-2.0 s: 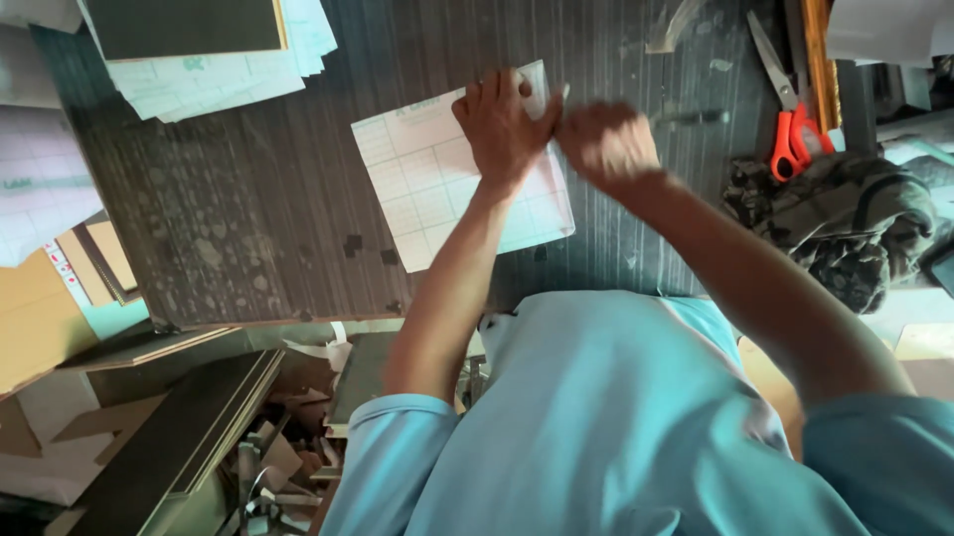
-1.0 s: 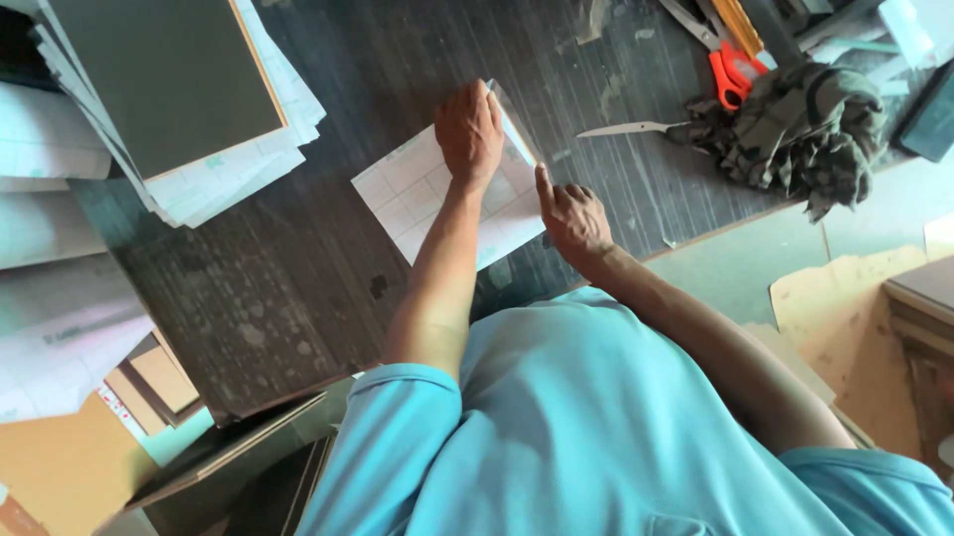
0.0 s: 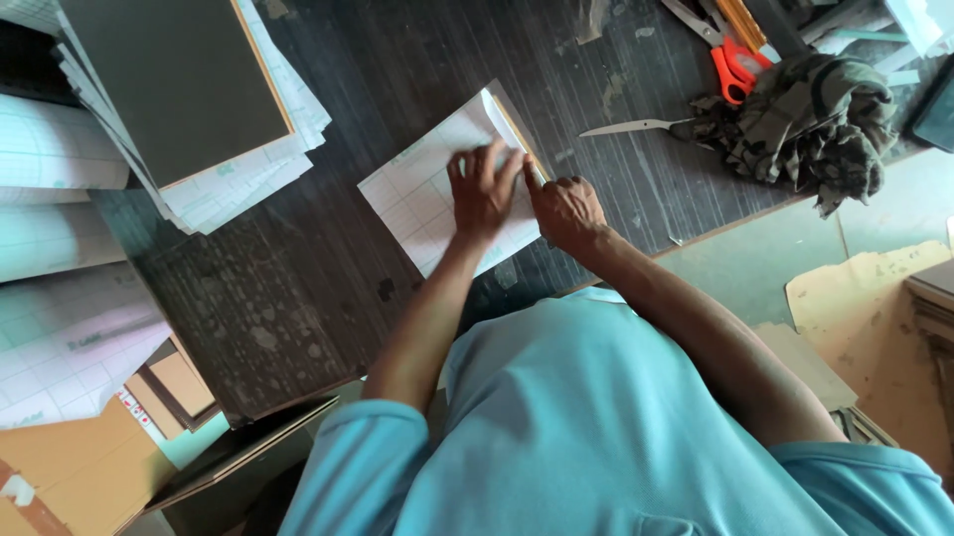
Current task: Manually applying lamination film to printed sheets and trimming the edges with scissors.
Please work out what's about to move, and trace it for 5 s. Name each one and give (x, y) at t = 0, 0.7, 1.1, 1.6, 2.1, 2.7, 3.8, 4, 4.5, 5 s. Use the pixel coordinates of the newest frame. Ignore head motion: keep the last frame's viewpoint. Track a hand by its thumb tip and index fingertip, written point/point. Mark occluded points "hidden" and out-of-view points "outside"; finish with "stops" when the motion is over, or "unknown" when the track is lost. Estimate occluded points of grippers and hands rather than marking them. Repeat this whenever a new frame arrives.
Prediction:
white grid-backed lamination sheet: (452, 188) (450, 188) (456, 192) (402, 261) (474, 206) (473, 194) (470, 193) (466, 187) (461, 184) (467, 192)
left hand: (509, 157)/(500, 139) (493, 131)/(483, 87) (525, 186)/(517, 139) (464, 272)/(450, 255) (495, 114)/(488, 112) (495, 99)/(486, 101) (490, 103)/(479, 100) (519, 155)/(509, 121) (519, 178)/(532, 143) (492, 127)/(485, 86)
right hand: (548, 205)/(528, 156) (555, 220)/(547, 194) (560, 214)/(560, 209) (502, 251)/(504, 209) (563, 212)/(571, 211) (565, 201)/(582, 194) (572, 228)/(565, 191) (573, 222)/(563, 189) (574, 215)/(559, 187) (579, 227)/(562, 198)

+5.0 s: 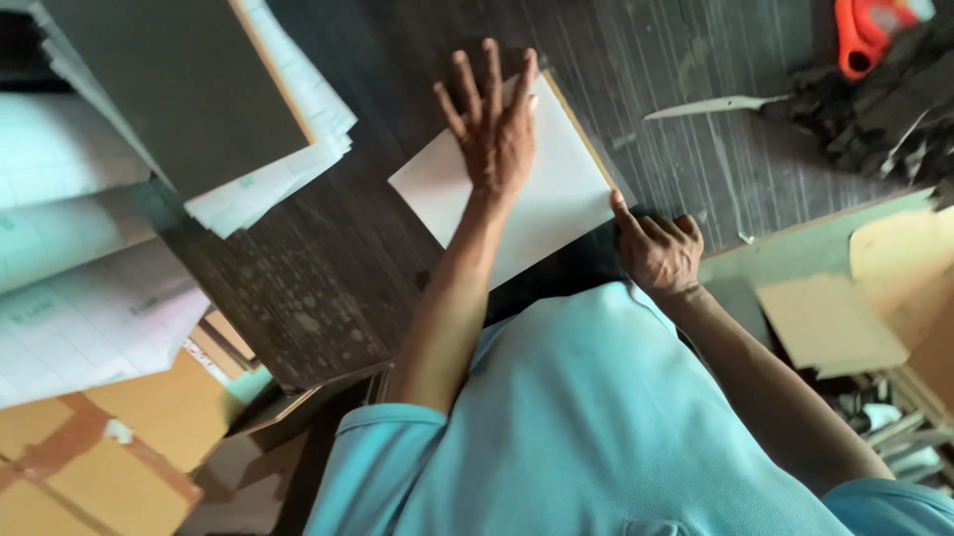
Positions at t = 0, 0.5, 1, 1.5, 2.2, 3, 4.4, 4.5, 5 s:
single scissor blade with black loop handle: (733, 103) (733, 103) (733, 103) (733, 103) (733, 103) (733, 103) (718, 133) (726, 139) (744, 139)
white grid-backed lamination sheet: (504, 179) (505, 164) (521, 168) (334, 46) (243, 28) hidden hidden hidden hidden
printed picture board with dark back: (581, 134) (581, 134) (576, 123) (485, 31) (182, 116) stops
white grid-backed lamination sheet: hidden hidden hidden hidden hidden outside (548, 183) (533, 178) (525, 181)
printed picture board with dark back: hidden hidden hidden hidden outside outside (468, 172) (633, 139) (633, 139)
left hand: (534, 100)/(529, 56) (443, 229)/(381, 228) (472, 215)/(479, 215) (292, 189)/(301, 189) (229, 200)/(202, 147) outside (537, 259)/(539, 252) (530, 261)/(535, 245) (550, 261)/(542, 233)
right hand: (630, 224)/(613, 193) (621, 201)/(606, 172) (627, 197)/(616, 171) (609, 220)/(634, 181) (625, 215)/(638, 178) outside (738, 138)/(728, 117) (749, 144)/(744, 119) (740, 144)/(734, 125)

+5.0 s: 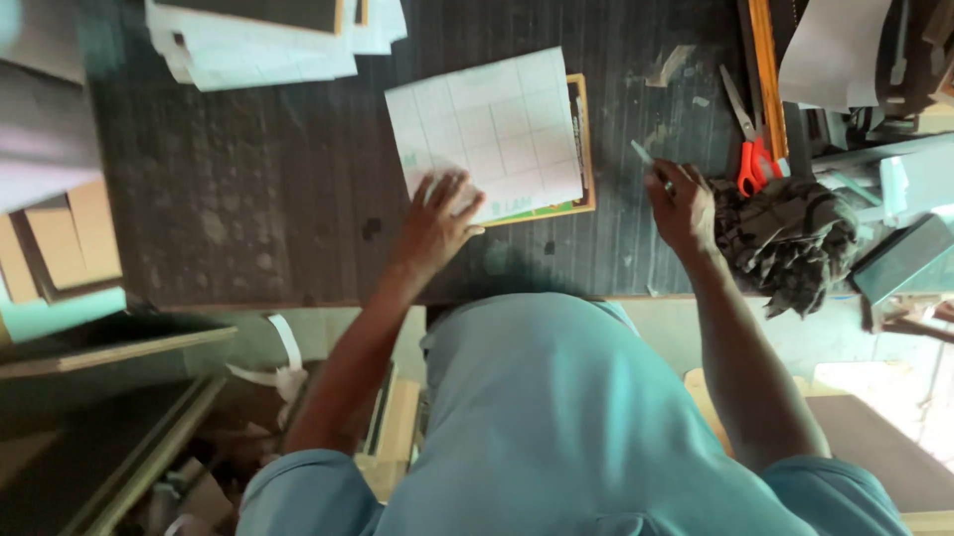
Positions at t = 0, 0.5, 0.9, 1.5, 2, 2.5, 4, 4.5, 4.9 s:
single scissor blade with black loop handle: (660, 173) (663, 179) (665, 183) (662, 182) (656, 182) (657, 184) (662, 110) (664, 80) (668, 116)
white grid-backed lamination sheet: (484, 140) (481, 126) (482, 129) (478, 127) (479, 128) (488, 124) (522, 121) (510, 120) (501, 122)
left hand: (477, 226)/(480, 195) (571, 172)/(551, 104) (574, 182)/(556, 98) (570, 188)/(550, 90) (574, 187)/(553, 87) (576, 189)/(560, 115) (600, 193)/(601, 189) (572, 154)/(575, 62) (596, 66)/(571, 61)
right hand: (655, 180)/(655, 164) (633, 183)/(623, 172) (624, 196)/(613, 187) (621, 193)/(610, 183) (627, 189)/(608, 180) (630, 190)/(614, 176) (615, 91)/(608, 76) (612, 60)/(611, 53) (596, 112)/(604, 116)

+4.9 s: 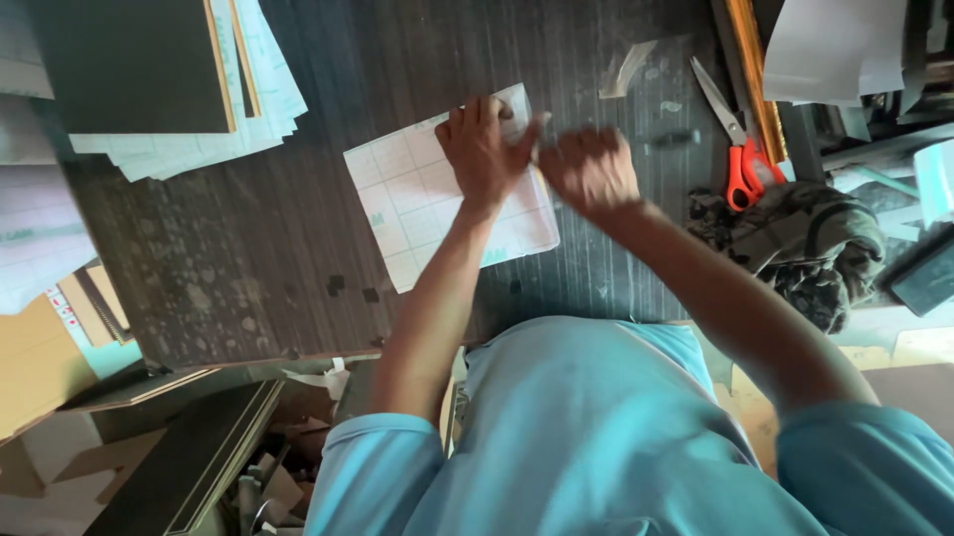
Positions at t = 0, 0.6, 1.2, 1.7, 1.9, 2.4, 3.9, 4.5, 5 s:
single scissor blade with black loop handle: (634, 141) (640, 199) stops
left hand: (538, 115)/(510, 115) (510, 97)/(504, 103) (508, 90)/(498, 103) (511, 183)/(516, 160) (503, 182)/(513, 144) (499, 132)/(503, 89) (508, 119)/(502, 112) stops
right hand: (547, 160)/(556, 163) (540, 227)/(554, 190) (534, 235)/(532, 191) (523, 230)/(526, 178) (522, 241)/(524, 196) (524, 265)/(528, 245) (543, 248)/(542, 258) (545, 247)/(547, 260) (536, 265)/(546, 230)

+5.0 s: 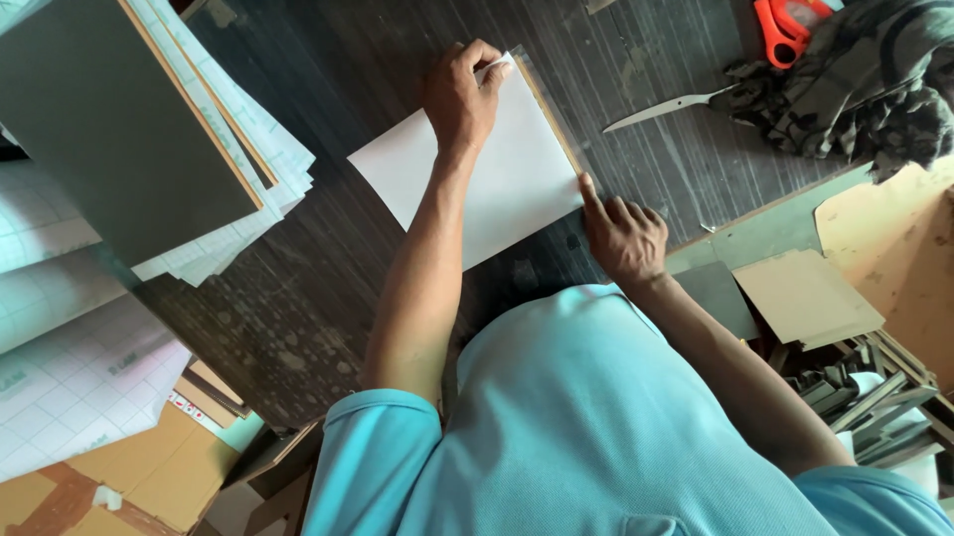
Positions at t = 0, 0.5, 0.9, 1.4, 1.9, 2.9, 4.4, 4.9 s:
white grid-backed lamination sheet: (470, 164) (460, 161) (459, 170) (464, 165) (478, 195) (280, 168) (185, 96) (201, 108)
printed picture board with dark back: (549, 116) (549, 116) (549, 116) (549, 116) (549, 116) (166, 153) (95, 188) (34, 198)
left hand: (506, 64)/(494, 66) (550, 160)/(554, 134) (553, 198)/(567, 152) (516, 96)/(510, 55) (454, 207)/(394, 196) (264, 308)/(263, 288) (305, 282)/(262, 292) (304, 276)/(260, 288)
right hand: (586, 213)/(586, 173) (592, 226)/(583, 186) (588, 228)/(582, 187) (596, 228)/(586, 187) (606, 211)/(588, 179) (598, 216)/(594, 187) (181, 130)/(201, 117) (256, 131)/(269, 93)

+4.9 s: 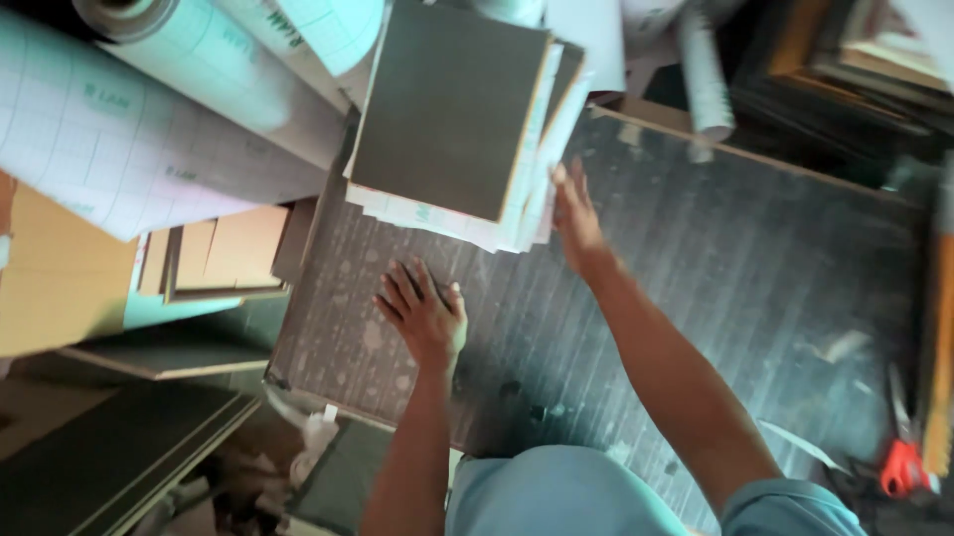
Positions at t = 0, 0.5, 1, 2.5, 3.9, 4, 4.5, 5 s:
single scissor blade with black loop handle: (812, 450) (812, 450) (812, 450) (815, 480) (750, 444) (766, 428) (798, 417) (792, 412)
white grid-backed lamination sheet: hidden hidden outside outside (610, 309) (607, 307) (608, 305) (599, 299)
printed picture board with dark back: hidden outside outside outside (716, 338) stops
left hand: (453, 284)/(414, 258) (454, 235)/(414, 212) outside outside (678, 360)/(679, 311) (682, 359)/(677, 303) (689, 369)/(684, 301) (693, 373)/(677, 283)
right hand: (558, 181)/(570, 162) (680, 410)/(695, 380) outside (847, 512)/(876, 504) (743, 444)/(736, 416) (754, 427)/(750, 405) (747, 408)/(739, 394) (747, 408)/(735, 393)

